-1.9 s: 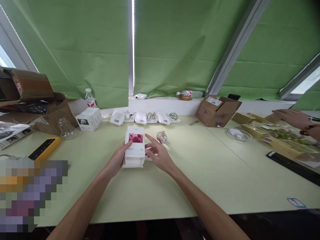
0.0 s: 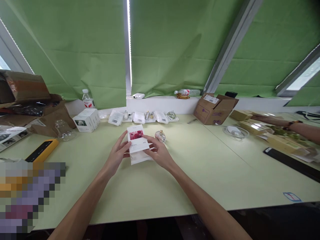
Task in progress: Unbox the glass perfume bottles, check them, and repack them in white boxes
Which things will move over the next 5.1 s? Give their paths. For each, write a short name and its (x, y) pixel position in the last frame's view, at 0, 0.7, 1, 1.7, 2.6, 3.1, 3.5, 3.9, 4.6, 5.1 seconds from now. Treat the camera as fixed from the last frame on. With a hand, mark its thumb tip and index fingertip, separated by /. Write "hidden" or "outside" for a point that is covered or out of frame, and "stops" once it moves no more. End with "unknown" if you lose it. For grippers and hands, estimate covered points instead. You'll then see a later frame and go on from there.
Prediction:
left hand: (131, 142)/(127, 132) (140, 152)/(138, 137) (141, 153)/(140, 137) (140, 152)/(138, 136) stops

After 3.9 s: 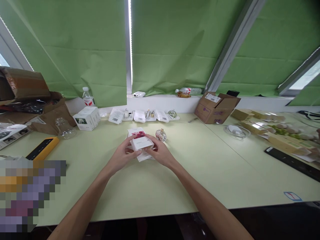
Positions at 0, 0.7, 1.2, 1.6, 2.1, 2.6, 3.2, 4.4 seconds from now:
left hand: (140, 151)/(137, 136) (141, 151)/(137, 136) (141, 151)/(137, 136) (141, 151)/(137, 136) (141, 151)/(137, 136) (141, 151)/(137, 136) (141, 151)/(137, 137) (137, 145)/(136, 134)

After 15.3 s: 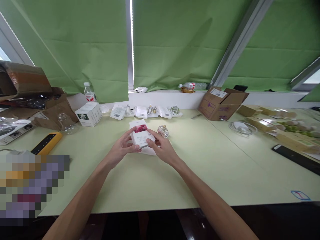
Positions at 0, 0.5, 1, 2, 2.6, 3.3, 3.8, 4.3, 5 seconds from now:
right hand: (149, 140)/(148, 129) (148, 141)/(148, 130) (148, 141)/(145, 132) (148, 142)/(146, 131) (148, 142)/(145, 132) (148, 142)/(145, 133) (148, 142)/(145, 134) stops

